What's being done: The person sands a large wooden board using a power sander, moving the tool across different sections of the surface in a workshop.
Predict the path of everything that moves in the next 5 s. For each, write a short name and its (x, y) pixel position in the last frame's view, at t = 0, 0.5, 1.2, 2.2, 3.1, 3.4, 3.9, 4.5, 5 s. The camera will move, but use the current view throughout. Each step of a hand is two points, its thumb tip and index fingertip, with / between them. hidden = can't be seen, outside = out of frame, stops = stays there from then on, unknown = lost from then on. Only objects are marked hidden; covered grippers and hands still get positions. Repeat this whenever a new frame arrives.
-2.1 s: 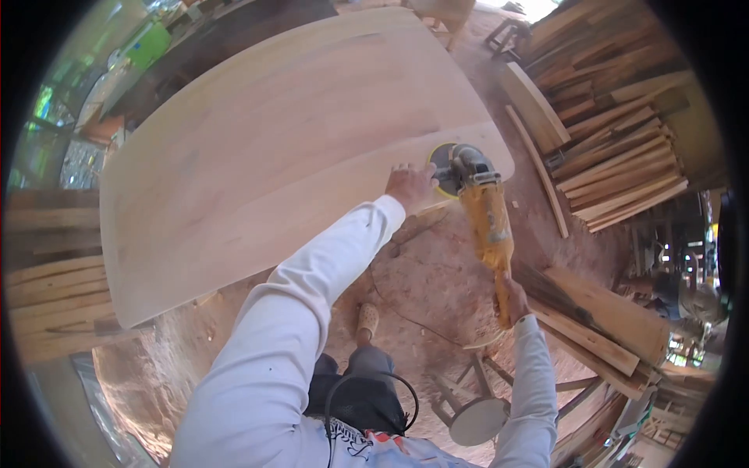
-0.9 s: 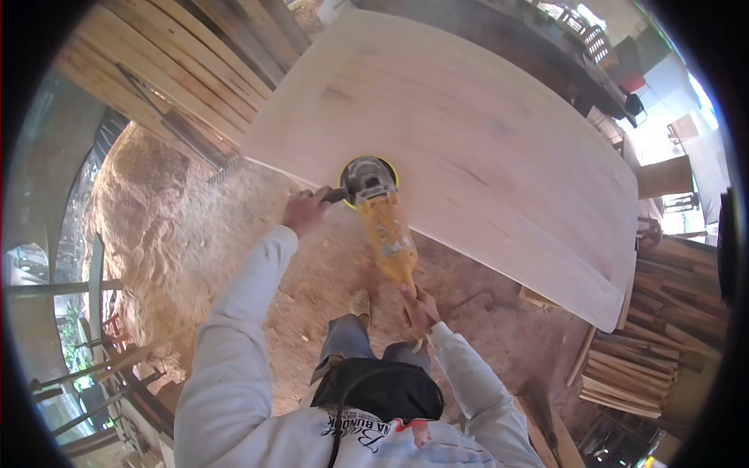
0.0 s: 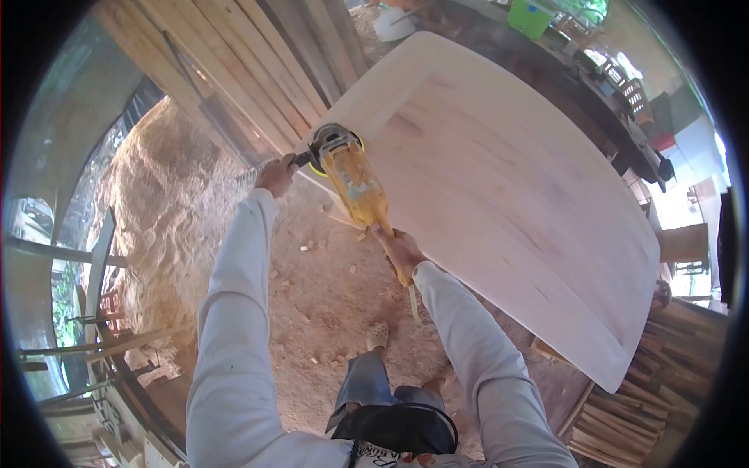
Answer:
yellow power sander: (351, 178) (333, 169) (373, 213) (539, 349) (599, 417) (606, 423) (620, 411) (631, 375) (606, 360)
left hand: (294, 166)/(293, 156) (276, 163)/(274, 156) (312, 201)/(311, 188) (505, 321)/(509, 305) (607, 392)/(608, 383) (617, 397)/(619, 388) (630, 382)/(630, 374) (635, 339)/(634, 331) (604, 326)/(604, 314)
right hand: (376, 224)/(379, 239) (360, 205)/(368, 222) (403, 272)/(404, 286) (536, 403)/(523, 399) (574, 448)/(561, 447) (584, 449)/(572, 448) (605, 436)/(594, 438) (622, 405)/(608, 405) (591, 401)/(577, 400)

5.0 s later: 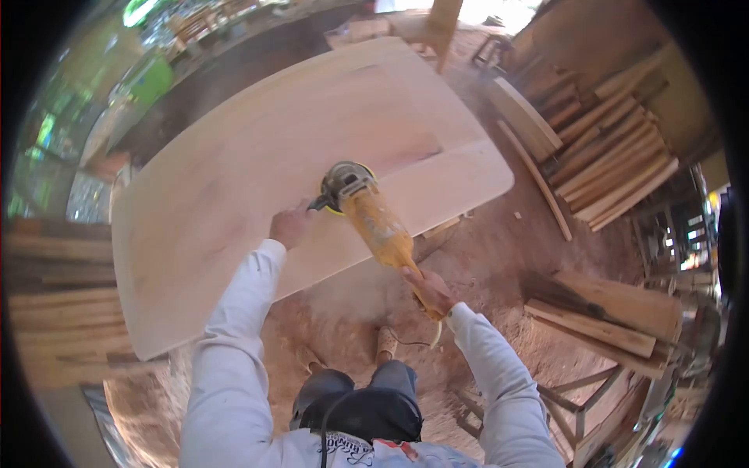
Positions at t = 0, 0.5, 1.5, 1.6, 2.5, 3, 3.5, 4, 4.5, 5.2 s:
yellow power sander: (371, 218) (256, 279) (136, 329) (135, 329) (175, 324) (280, 256) (437, 206) (510, 182) (458, 198) (209, 271)
left hand: (313, 211)/(308, 201) (213, 282)/(209, 272) (124, 344)/(122, 337) (124, 344)/(121, 338) (159, 346)/(155, 340) (236, 273)/(229, 269) (378, 206)/(369, 199) (469, 157)/(458, 152) (409, 175)/(400, 169) (178, 281)/(176, 278)
right hand: (405, 269)/(405, 279) (295, 329)/(306, 338) (149, 352)/(166, 351) (146, 352)/(163, 351) (194, 351)/(211, 343) (321, 294)/(334, 296) (476, 256)/(471, 266) (534, 226)/(522, 243) (481, 254)/(474, 270) (244, 307)/(255, 312)

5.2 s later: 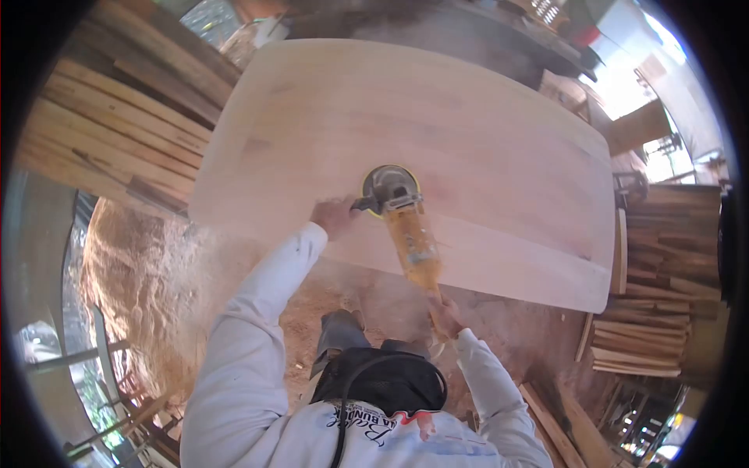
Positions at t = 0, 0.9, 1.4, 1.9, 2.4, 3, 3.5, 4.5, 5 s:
yellow power sander: (408, 232) (286, 209) (418, 258) (489, 276) (309, 214) (409, 228) (532, 278) (260, 193) (374, 224)
left hand: (357, 210)/(350, 202) (241, 215)/(236, 211) (365, 250)/(355, 241) (455, 254)/(440, 246) (265, 209)/(255, 213) (364, 214)/(349, 212) (511, 253)/(496, 243) (225, 196)/(218, 201) (323, 216)/(309, 219)
right hand: (429, 293)/(426, 297) (315, 253)/(330, 261) (450, 315)/(447, 314) (504, 330)/(493, 334) (340, 259)/(353, 264) (446, 284)/(445, 289) (536, 333)/(525, 336) (291, 225)/(308, 233) (417, 267)/(422, 276)

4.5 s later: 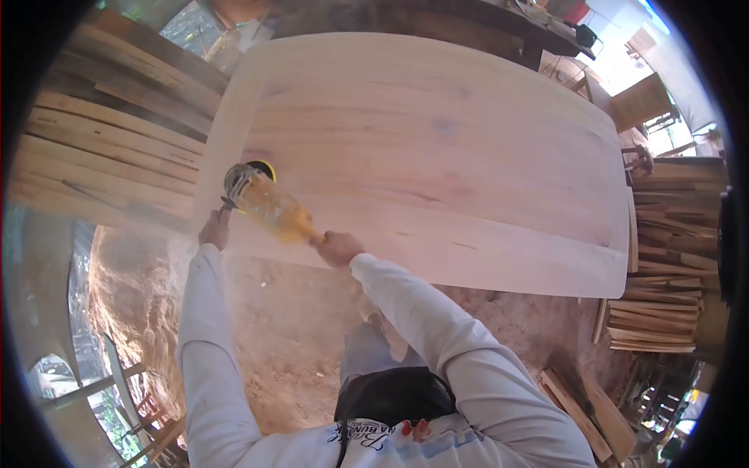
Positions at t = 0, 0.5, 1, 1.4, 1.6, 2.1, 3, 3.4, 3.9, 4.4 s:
yellow power sander: (268, 205) (401, 228) (508, 253) (567, 270) (549, 261) (334, 219) (476, 238) (578, 263) (623, 276) (567, 246)
left hand: (228, 211)/(221, 216) (344, 225)/(327, 229) (473, 241)/(452, 238) (548, 251)/(530, 244) (526, 241)/(507, 237) (282, 221)/(270, 226) (433, 234)/(410, 237) (563, 246)/(544, 239) (623, 252)/(612, 242) (553, 224)/(536, 218)
right hand: (309, 238)/(327, 245) (453, 272)/(455, 279) (539, 298)/(530, 300) (575, 322)/(564, 327) (561, 317)/(550, 322) (387, 256)/(397, 260) (524, 280)/(519, 287) (588, 314)/(577, 318) (615, 322)/(602, 327) (574, 302)/(563, 312)

